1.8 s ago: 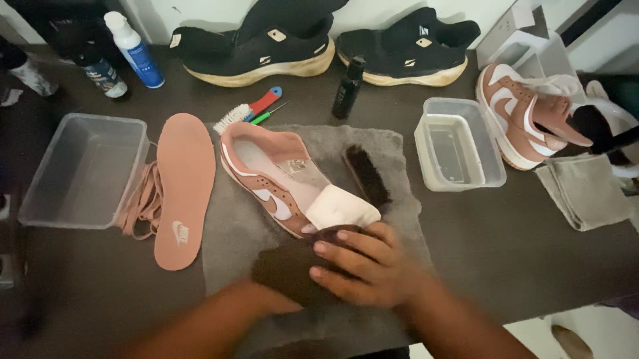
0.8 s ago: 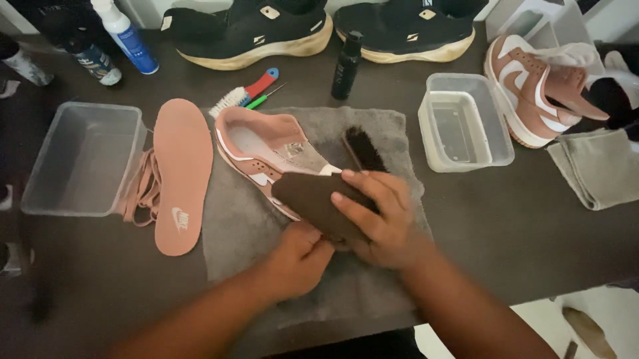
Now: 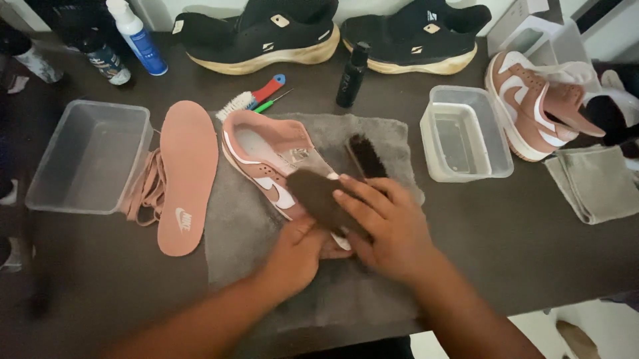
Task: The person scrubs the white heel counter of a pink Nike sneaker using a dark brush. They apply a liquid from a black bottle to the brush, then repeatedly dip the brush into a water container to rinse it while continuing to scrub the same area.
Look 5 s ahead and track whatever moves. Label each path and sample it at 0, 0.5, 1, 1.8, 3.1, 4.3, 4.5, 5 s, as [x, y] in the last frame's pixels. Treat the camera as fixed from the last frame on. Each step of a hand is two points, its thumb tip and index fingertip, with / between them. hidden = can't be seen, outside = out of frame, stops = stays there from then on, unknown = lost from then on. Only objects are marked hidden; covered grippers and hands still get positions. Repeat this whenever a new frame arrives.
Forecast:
pink and white Nike sneaker: [282, 177] [293, 184] [294, 175] [301, 176] [283, 214] [267, 202] [263, 196] [258, 202]
dark olive-brown cloth: [324, 201] [452, 182] [530, 231] [535, 212] [524, 214] stops
left hand: [331, 223]/[345, 221] [331, 220]/[347, 235] [333, 245]/[318, 262] [270, 182]/[268, 155] [306, 177]/[287, 176] [257, 164]/[257, 167] [256, 151]/[273, 122] [275, 165]/[284, 122]
right hand: [347, 224]/[337, 196] [462, 223]/[482, 179] [540, 257]/[553, 227] [532, 222]/[551, 209] [515, 225]/[546, 212] [517, 223]/[541, 212] [517, 222]/[545, 212] [519, 221]/[538, 208]

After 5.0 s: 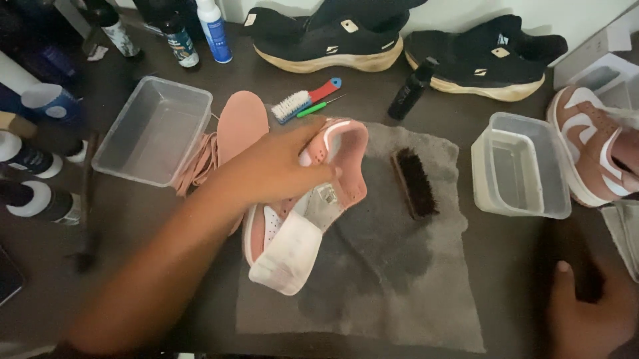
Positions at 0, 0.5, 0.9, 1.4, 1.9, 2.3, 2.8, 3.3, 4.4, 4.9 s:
pink and white Nike sneaker: [304, 201] [318, 203] [316, 201] [339, 197] [340, 193] [345, 196] stops
dark olive-brown cloth: [573, 261] [613, 293] stops
wooden brush with dark bristles: [414, 184] [414, 184] [411, 180] [427, 181] [602, 201] [617, 187] [544, 174] [530, 177] stops
left hand: [332, 170]/[343, 127] [359, 180]/[345, 121] [356, 187]/[357, 124] [382, 193]/[388, 135] [388, 195]/[390, 131] [389, 194]/[386, 131] [387, 195]/[385, 130] [391, 194]/[385, 128] [388, 195]/[387, 133] [389, 193]/[385, 126]
right hand: [566, 267]/[591, 257] [517, 275]/[535, 252] [402, 199]/[428, 165] [424, 202]/[446, 156] [582, 199]/outside [612, 183]/outside [544, 178]/[570, 168] [529, 183]/[550, 170] [528, 183]/[543, 171] [527, 184]/[543, 172]

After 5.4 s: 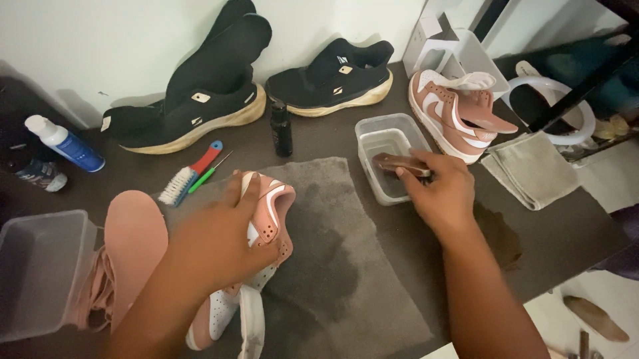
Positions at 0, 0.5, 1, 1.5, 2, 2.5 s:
wooden brush with dark bristles: [403, 166] [403, 165] [413, 157] [418, 154] stops
right hand: [403, 171]/[412, 152] [403, 172]/[410, 156] [415, 163]/[440, 130] [419, 158]/[449, 113] [421, 164]/[457, 131] [421, 164]/[450, 125]

